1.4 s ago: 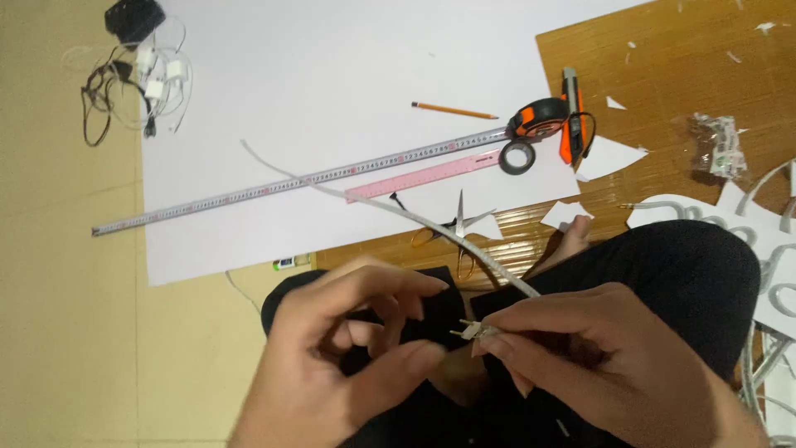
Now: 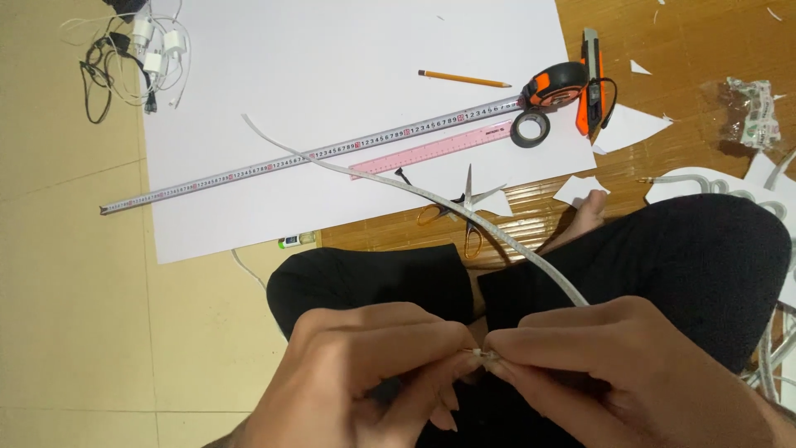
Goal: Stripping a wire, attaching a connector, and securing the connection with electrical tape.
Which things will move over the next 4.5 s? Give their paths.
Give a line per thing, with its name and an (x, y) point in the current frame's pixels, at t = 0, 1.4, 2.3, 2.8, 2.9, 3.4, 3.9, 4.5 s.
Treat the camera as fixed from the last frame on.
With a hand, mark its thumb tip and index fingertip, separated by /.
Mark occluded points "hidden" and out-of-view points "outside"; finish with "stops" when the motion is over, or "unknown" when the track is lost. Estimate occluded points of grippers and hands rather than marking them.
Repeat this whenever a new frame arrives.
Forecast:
white flexible LED strip: (488, 225) (498, 229) (484, 226) (494, 232) (497, 234) (501, 235) (508, 241) (508, 243)
small white two-pin connector: (479, 356) (486, 362) (472, 326) (480, 351) (482, 360) (479, 371) (490, 384) (493, 392)
left hand: (455, 377)/(469, 368) (459, 383)/(476, 368) (461, 325)/(462, 352) (474, 368)/(471, 386) (476, 376)/(474, 393) (481, 391)/(477, 405) (482, 402)/(476, 412) (481, 410)/(481, 423)
right hand: (511, 388)/(485, 377) (515, 391)/(494, 390) (509, 357)/(498, 357) (509, 375)/(502, 387) (512, 378)/(505, 399) (511, 398)/(514, 422) (526, 413)/(523, 436) (529, 423)/outside

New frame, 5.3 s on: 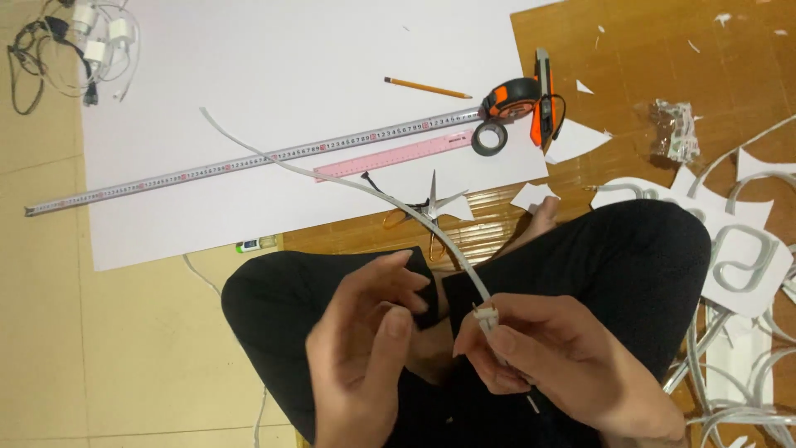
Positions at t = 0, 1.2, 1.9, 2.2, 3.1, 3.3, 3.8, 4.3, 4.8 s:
white flexible LED strip: (430, 224) (374, 232) (413, 235) (424, 238) (423, 219) (421, 218) (399, 221) stops
small white two-pin connector: (485, 312) (360, 426) (389, 427) (405, 441) (396, 377) (395, 352) (499, 349) (535, 388) (534, 401)
left hand: (403, 318)/(404, 263) (342, 446)/outside (383, 445)/outside outside (386, 385)/(401, 363) (395, 367)/(415, 345) (477, 377)/(495, 380) (499, 400)/(484, 443) (495, 408)/(467, 433)
right hand: (492, 330)/(464, 349) (404, 432)/outside (442, 439)/outside outside (430, 398)/(407, 386) (426, 375)/(416, 340) (542, 369)/(511, 320) (561, 401)/(565, 404) (559, 413)/(558, 434)

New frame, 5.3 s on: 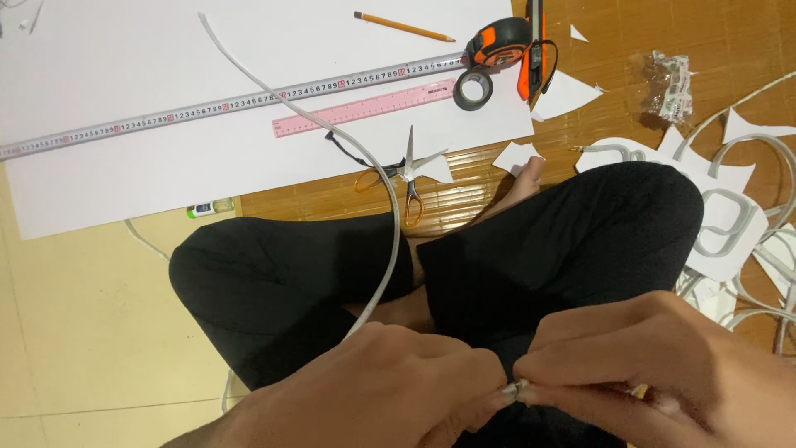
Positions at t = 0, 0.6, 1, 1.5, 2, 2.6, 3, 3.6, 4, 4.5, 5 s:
white flexible LED strip: (384, 177) (385, 179) (387, 178) (398, 179) (392, 175) (391, 177) (397, 188) (407, 191) (408, 178) (426, 186) (432, 190)
small white two-pin connector: (522, 389) (521, 391) (521, 388) (530, 402) (519, 393) (519, 395) (512, 400) (516, 394) (519, 361) (548, 363) (562, 376)
left hand: (468, 413)/(450, 428) (459, 426)/(460, 427) (457, 423)/(458, 427) (462, 425)/(471, 436) (481, 423)/(482, 403) (494, 418)/(484, 414) (496, 406)/(493, 393) (493, 418)/(500, 396) (489, 393)/(485, 395) (512, 389)/(516, 371) (530, 389)/(531, 376)
right hand: (546, 404)/(538, 420) (544, 404)/(559, 429) (547, 407)/(557, 420) (557, 416)/(567, 436) (569, 438)/(533, 383) (561, 379)/(532, 373) (567, 398)/(531, 384) (566, 380)/(531, 364) (565, 393)/(533, 323) (576, 380)/(577, 373) (597, 394)/(576, 388)

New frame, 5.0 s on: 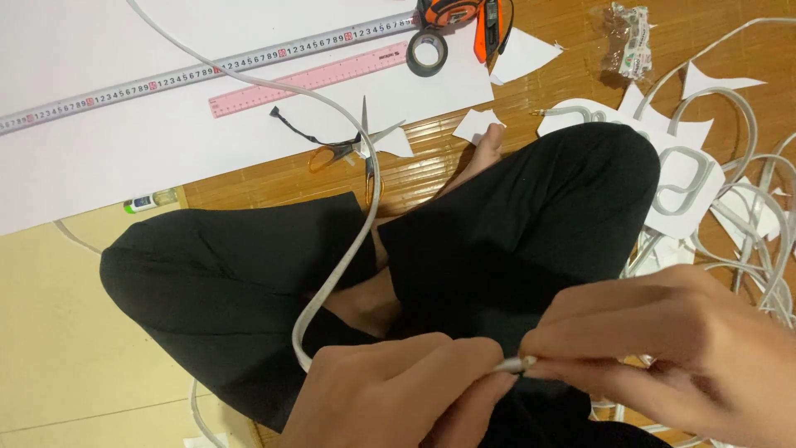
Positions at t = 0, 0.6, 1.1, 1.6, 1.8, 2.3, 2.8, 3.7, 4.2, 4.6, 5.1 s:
white flexible LED strip: (376, 172) (382, 174) (392, 162) (360, 92) (372, 106) (377, 149) (406, 159) (429, 162) (437, 168) stops
small white two-pin connector: (529, 362) (533, 377) (531, 361) (477, 253) (454, 274) (390, 358) (368, 377) (401, 374) (418, 379) (425, 376) (425, 364)
left hand: (491, 383)/(490, 371) (513, 383)/(475, 420) (499, 369)/(498, 351) (462, 281)/(481, 250) (428, 294)/(449, 232) (353, 402)/(333, 392) (357, 399)/(363, 403) (392, 397)/(393, 403) (403, 398)/(395, 419) (411, 400)/(389, 425) (418, 382)/(422, 399)
right hand: (565, 379)/(543, 374) (568, 398)/(541, 378) (578, 376)/(550, 371) (466, 287)/(447, 286) (459, 300)/(436, 296) (408, 371)/(402, 377) (413, 393)/(421, 419) (442, 394)/(455, 419) (458, 403)/(487, 424) (464, 409)/(492, 428) (468, 390)/(449, 367)

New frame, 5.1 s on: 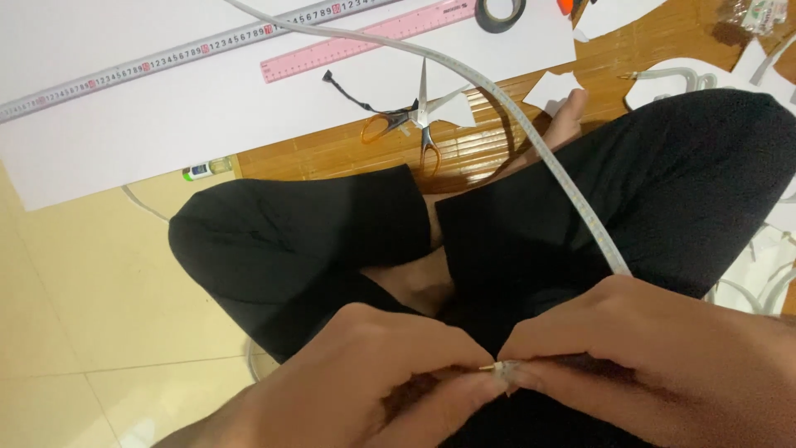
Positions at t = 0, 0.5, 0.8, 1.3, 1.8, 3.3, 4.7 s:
white flexible LED strip: (529, 129) (541, 129) (537, 131) (548, 137) (587, 136) (564, 143) (564, 146)
small white two-pin connector: (499, 368) (510, 369) (513, 348) (498, 330) (492, 344) (493, 355) (498, 375)
left hand: (491, 391)/(492, 406) (500, 387)/(501, 396) (508, 365)/(506, 385) (491, 320)/(481, 379) (492, 355)/(497, 400) (488, 367)/(495, 405) (490, 392)/(491, 399)
right hand: (540, 393)/(519, 365) (535, 395)/(577, 434) (530, 373)/(548, 412) (554, 371)/(530, 312) (550, 364)/(528, 326) (538, 377)/(526, 339) (542, 406)/(517, 365)

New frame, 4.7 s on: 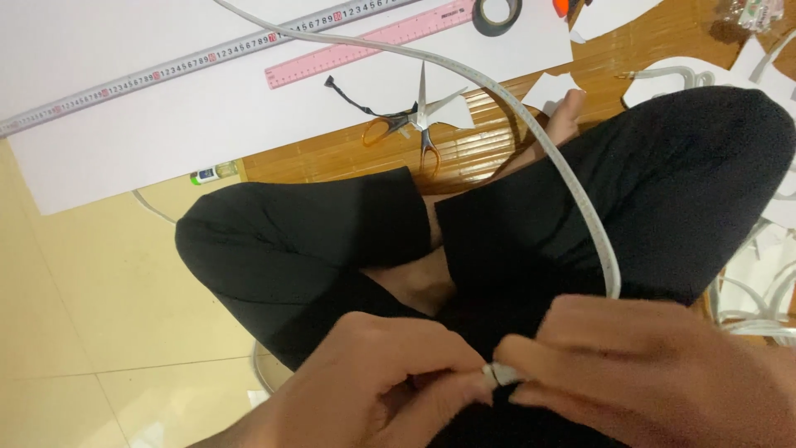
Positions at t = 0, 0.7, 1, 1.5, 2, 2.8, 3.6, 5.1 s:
white flexible LED strip: (550, 147) (557, 152) (560, 154) (561, 158) (565, 65) (482, 44) (478, 52) (521, 44)
small white two-pin connector: (489, 376) (494, 384) (494, 386) (498, 382) (512, 291) outside outside hidden
left hand: (481, 393)/(482, 399) (485, 395)/(476, 400) (470, 400)/(477, 410) (470, 409)/(486, 406) (464, 320)/(467, 268) (453, 200)/(463, 201) (451, 206)/(461, 205) (452, 200)/(461, 196)
right hand: (536, 406)/(510, 365) (534, 399)/(540, 420) (549, 413)/(542, 420) (545, 409)/(516, 416) (550, 298)/(517, 330) outside outside unknown

